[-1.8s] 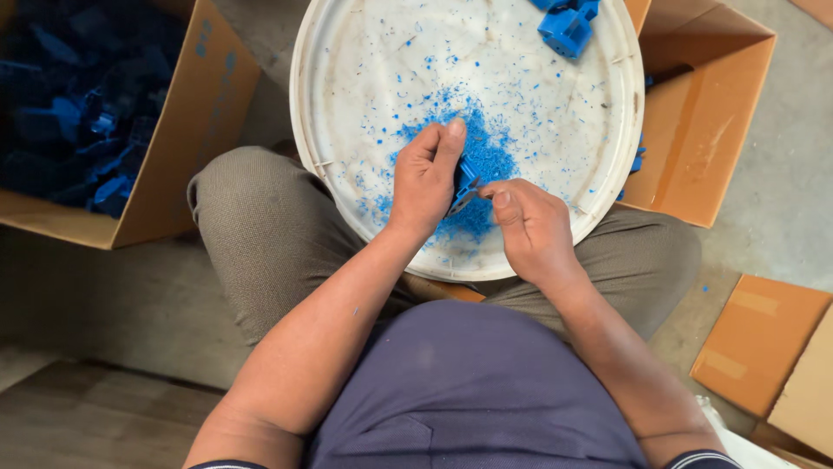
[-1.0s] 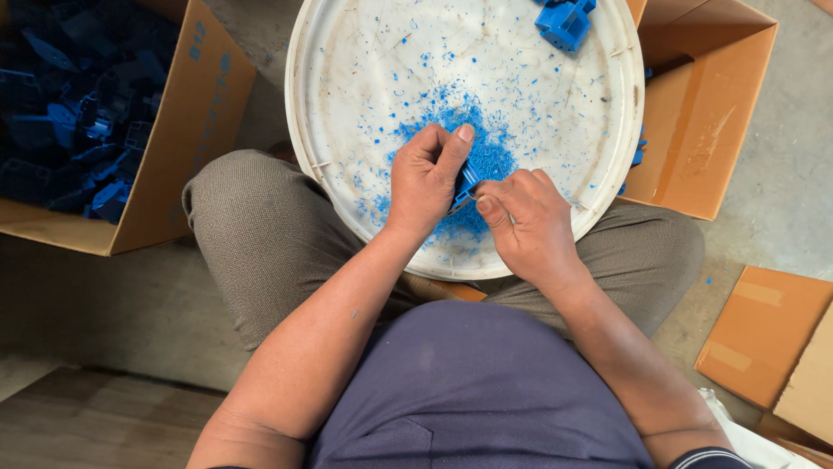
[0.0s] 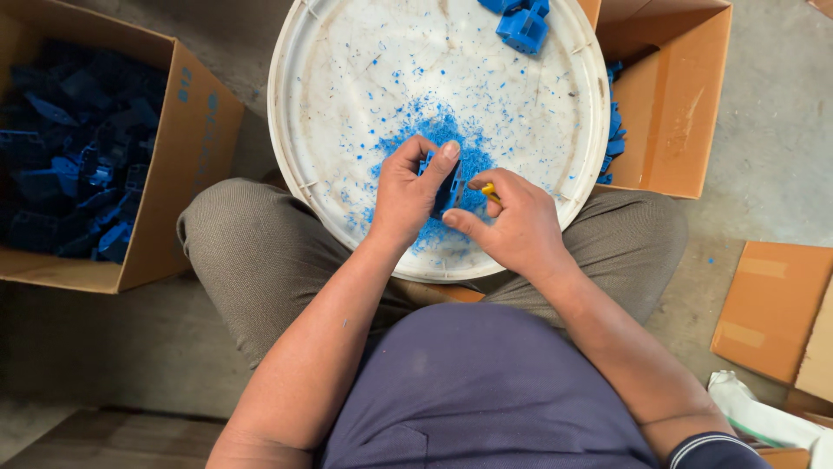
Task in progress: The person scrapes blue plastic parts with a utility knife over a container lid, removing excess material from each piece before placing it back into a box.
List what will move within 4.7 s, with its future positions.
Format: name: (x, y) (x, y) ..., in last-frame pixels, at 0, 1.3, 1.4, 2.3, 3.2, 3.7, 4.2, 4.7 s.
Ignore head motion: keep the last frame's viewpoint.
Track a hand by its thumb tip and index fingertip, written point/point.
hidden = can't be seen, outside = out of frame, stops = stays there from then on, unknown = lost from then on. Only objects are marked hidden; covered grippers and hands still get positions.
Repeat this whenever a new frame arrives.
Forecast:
yellow utility knife: (489, 190) (476, 193) (476, 193) (463, 214) (465, 213) (474, 203) (473, 211) (474, 201)
left hand: (453, 147)/(445, 168) (461, 146)/(439, 170) (462, 145)/(440, 171) (458, 142)/(439, 169) (443, 137)/(435, 166) (410, 140)/(418, 161) (416, 143)/(426, 167) (432, 145)/(424, 170)
right hand: (445, 219)/(474, 188) (429, 242)/(477, 200) (431, 242)/(476, 199) (431, 228)/(472, 219) (429, 228)/(474, 221) (439, 215)/(471, 214) (446, 212)/(471, 225) (434, 228)/(464, 201)

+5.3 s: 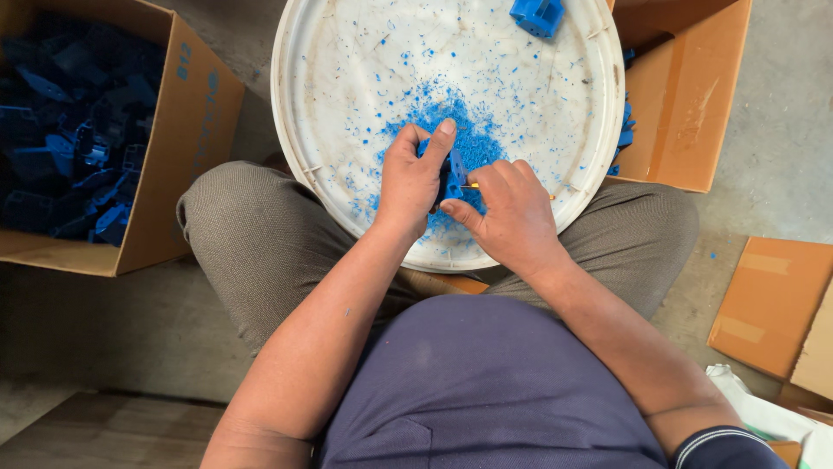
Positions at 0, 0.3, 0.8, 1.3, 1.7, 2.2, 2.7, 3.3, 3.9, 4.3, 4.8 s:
blue plastic housing part: (450, 176) (453, 168) (453, 167) (447, 174) (448, 176) (436, 169) (430, 176) (436, 203) (470, 200) (464, 154) (428, 114)
yellow utility knife: (474, 186) (474, 196) (493, 185) (476, 191) (475, 197) (484, 198) (496, 191) (492, 195) (493, 180) (504, 204) (500, 224)
left hand: (447, 126)/(434, 156) (458, 122)/(440, 150) (441, 134)/(441, 138) (420, 118)/(435, 146) (423, 119)/(438, 152) (390, 122)/(431, 142) (387, 134)/(423, 147) (413, 149)/(442, 166) (471, 172)/(461, 170) (438, 115)/(451, 139) (411, 69)/(407, 77)
right hand: (440, 210)/(473, 187) (439, 209)/(473, 204) (451, 201)/(481, 190) (444, 210)/(476, 194) (447, 210)/(473, 203) (444, 217)/(480, 211) (472, 196)/(467, 188) (459, 215)/(471, 190) (470, 188)/(479, 187) (494, 162)/(494, 152) (497, 214)/(471, 192)

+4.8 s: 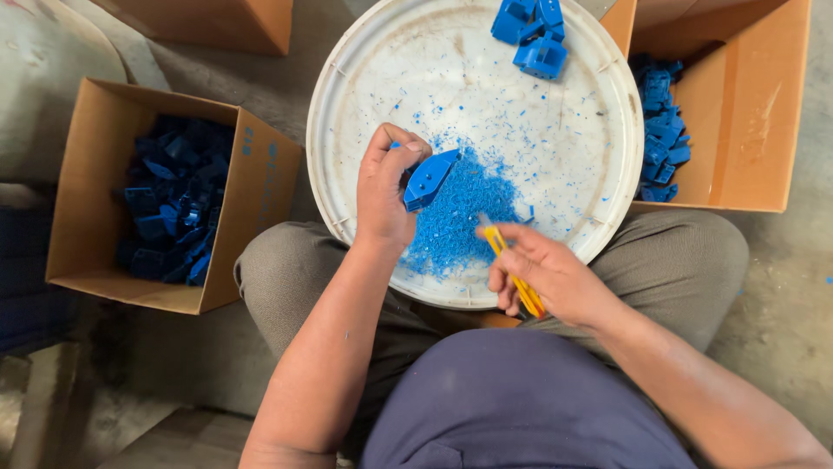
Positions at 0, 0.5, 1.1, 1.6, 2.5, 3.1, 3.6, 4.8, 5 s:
blue plastic housing part: (429, 179) (451, 187) (450, 188) (445, 190) (446, 191) (452, 184) stops
yellow utility knife: (512, 267) (470, 211) (471, 221) (452, 236) (466, 218) (492, 194) (471, 215) (462, 220) (472, 211)
left hand: (412, 146)/(410, 153) (441, 160)/(436, 165) (438, 163)/(433, 168) (432, 160)/(425, 165) (434, 163)/(427, 167) (441, 158)/(442, 145) (443, 169)/(437, 171) (435, 161)/(428, 173) (437, 163)/(428, 176)
right hand: (506, 258)/(483, 240) (475, 225)/(472, 214) (470, 239)/(472, 228) (458, 248)/(440, 245) (472, 242)/(463, 218) (491, 208)/(476, 193) (476, 232)/(473, 228) (470, 241)/(463, 212) (476, 230)/(471, 200)

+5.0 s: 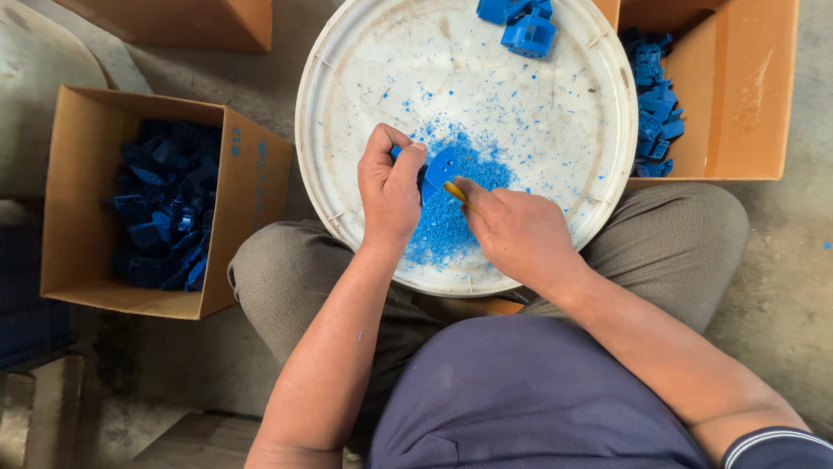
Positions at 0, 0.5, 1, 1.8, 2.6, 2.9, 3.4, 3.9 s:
blue plastic housing part: (436, 172) (437, 172) (441, 175) (437, 181) (456, 208) (456, 211) (447, 217) (454, 225)
yellow utility knife: (457, 193) (453, 201) (457, 198) (463, 202) (493, 203) (503, 225) (480, 232) (479, 237)
left hand: (417, 145)/(408, 160) (417, 146)/(410, 161) (420, 149)/(412, 164) (422, 154)/(414, 164) (438, 195)/(450, 175) (482, 239)/(452, 183) (475, 261)/(464, 204) (472, 261)/(470, 211)
right hand: (463, 212)/(455, 182) (458, 218)/(453, 193) (461, 216)/(457, 194) (469, 216)/(470, 214) (481, 198)/(473, 208) (491, 213)/(481, 227) (486, 239)/(485, 220) (482, 247)/(485, 233)

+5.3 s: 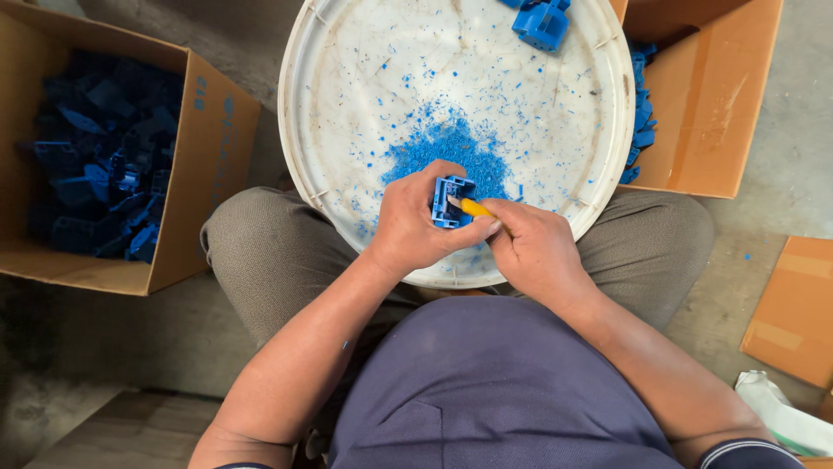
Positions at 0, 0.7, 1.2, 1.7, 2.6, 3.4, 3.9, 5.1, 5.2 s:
left hand: (497, 223)/(464, 181) (484, 241)/(466, 181) (486, 245)/(467, 186) (485, 243)/(468, 190) (477, 221)/(468, 177) (469, 227)/(469, 188) (465, 229)/(469, 189) (492, 227)/(464, 182) (493, 232)/(467, 184)
right hand: (492, 225)/(483, 203) (488, 228)/(487, 212) (486, 229)/(485, 211) (485, 229)/(485, 209) (496, 218)/(488, 213) (489, 217)/(488, 213) (486, 216)/(488, 214) (494, 213)/(489, 228) (493, 215)/(487, 229)

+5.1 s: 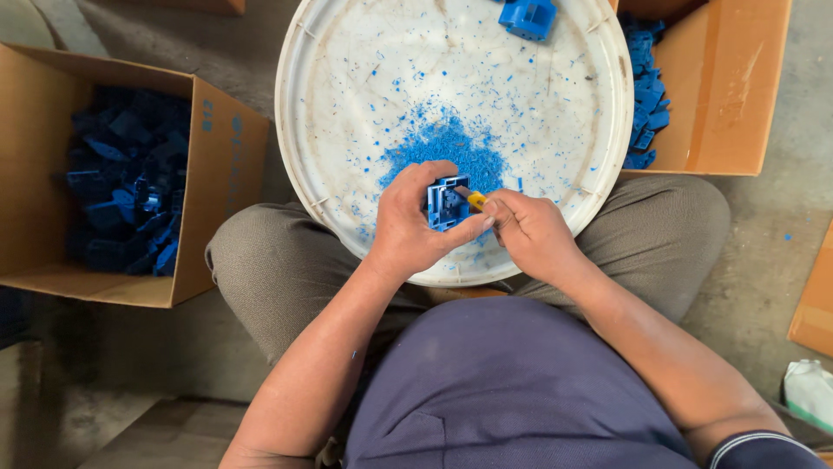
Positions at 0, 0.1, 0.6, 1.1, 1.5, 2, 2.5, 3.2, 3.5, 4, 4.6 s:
blue plastic housing part: (448, 203) (450, 204) (449, 206) (450, 207) (448, 205) (443, 186) (449, 192) stops
right hand: (490, 203)/(487, 218) (489, 205)/(485, 219) (493, 215)/(482, 210) (486, 215)/(477, 214) (485, 214)/(475, 210) (489, 205)/(481, 193) (496, 207)/(485, 187) (499, 208)/(484, 184) (489, 204)/(483, 192) (486, 206)/(480, 200) (484, 209)/(477, 202)

